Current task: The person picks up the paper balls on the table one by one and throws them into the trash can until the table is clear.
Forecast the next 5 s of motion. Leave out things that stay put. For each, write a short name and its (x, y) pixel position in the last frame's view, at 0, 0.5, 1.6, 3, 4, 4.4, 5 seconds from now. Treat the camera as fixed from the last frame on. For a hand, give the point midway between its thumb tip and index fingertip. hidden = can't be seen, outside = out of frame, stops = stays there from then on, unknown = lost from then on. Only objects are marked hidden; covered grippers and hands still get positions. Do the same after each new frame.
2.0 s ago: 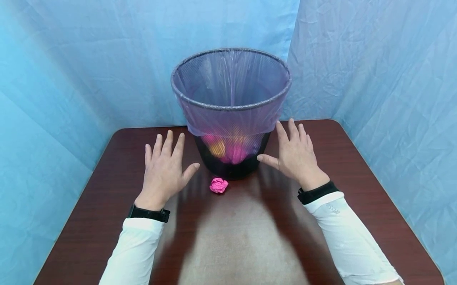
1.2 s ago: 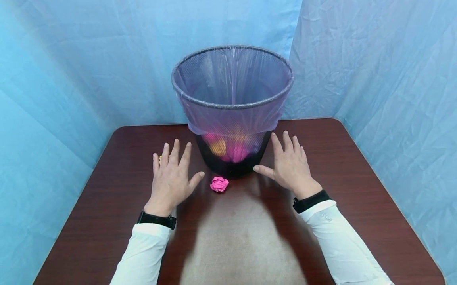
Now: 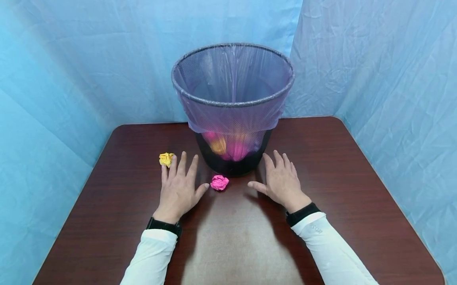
pink crumpled paper ball: (219, 183) (219, 183) (219, 183) (234, 182) (275, 148) (281, 135) (291, 117)
right hand: (258, 169) (250, 178) (220, 183) (233, 181) (273, 148) (279, 135) (292, 116)

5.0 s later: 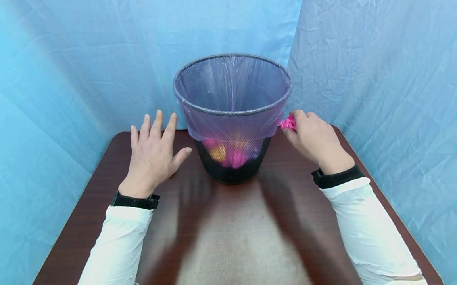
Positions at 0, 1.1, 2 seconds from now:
pink crumpled paper ball: (289, 124) (302, 92) hidden
right hand: (290, 124) (302, 90) unknown

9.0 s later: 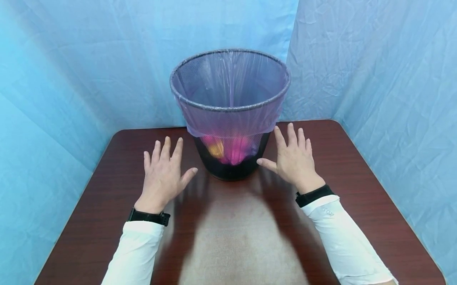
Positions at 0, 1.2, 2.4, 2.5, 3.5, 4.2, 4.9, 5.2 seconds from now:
yellow crumpled paper ball: (169, 162) (169, 162) (169, 162) (169, 162) (173, 165) (177, 173) (177, 173) (174, 166)
left hand: (190, 154) (188, 163) (182, 162) (181, 162) (179, 170) (179, 175) (178, 176) (175, 169)

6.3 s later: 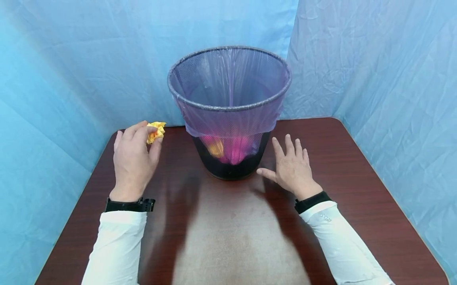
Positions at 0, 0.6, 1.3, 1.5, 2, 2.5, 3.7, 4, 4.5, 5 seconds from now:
yellow crumpled paper ball: (155, 132) (149, 114) (151, 95) (155, 90) (166, 81) (182, 78) (201, 87) (202, 88) hidden hidden
left hand: (158, 134) (153, 117) (155, 98) (158, 94) (170, 85) (187, 82) (207, 91) (208, 92) (207, 91) (197, 91)

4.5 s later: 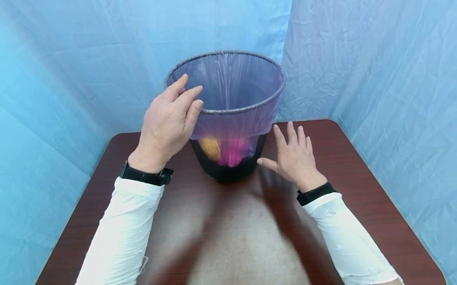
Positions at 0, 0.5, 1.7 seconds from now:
left hand: (202, 95) (193, 94) unknown

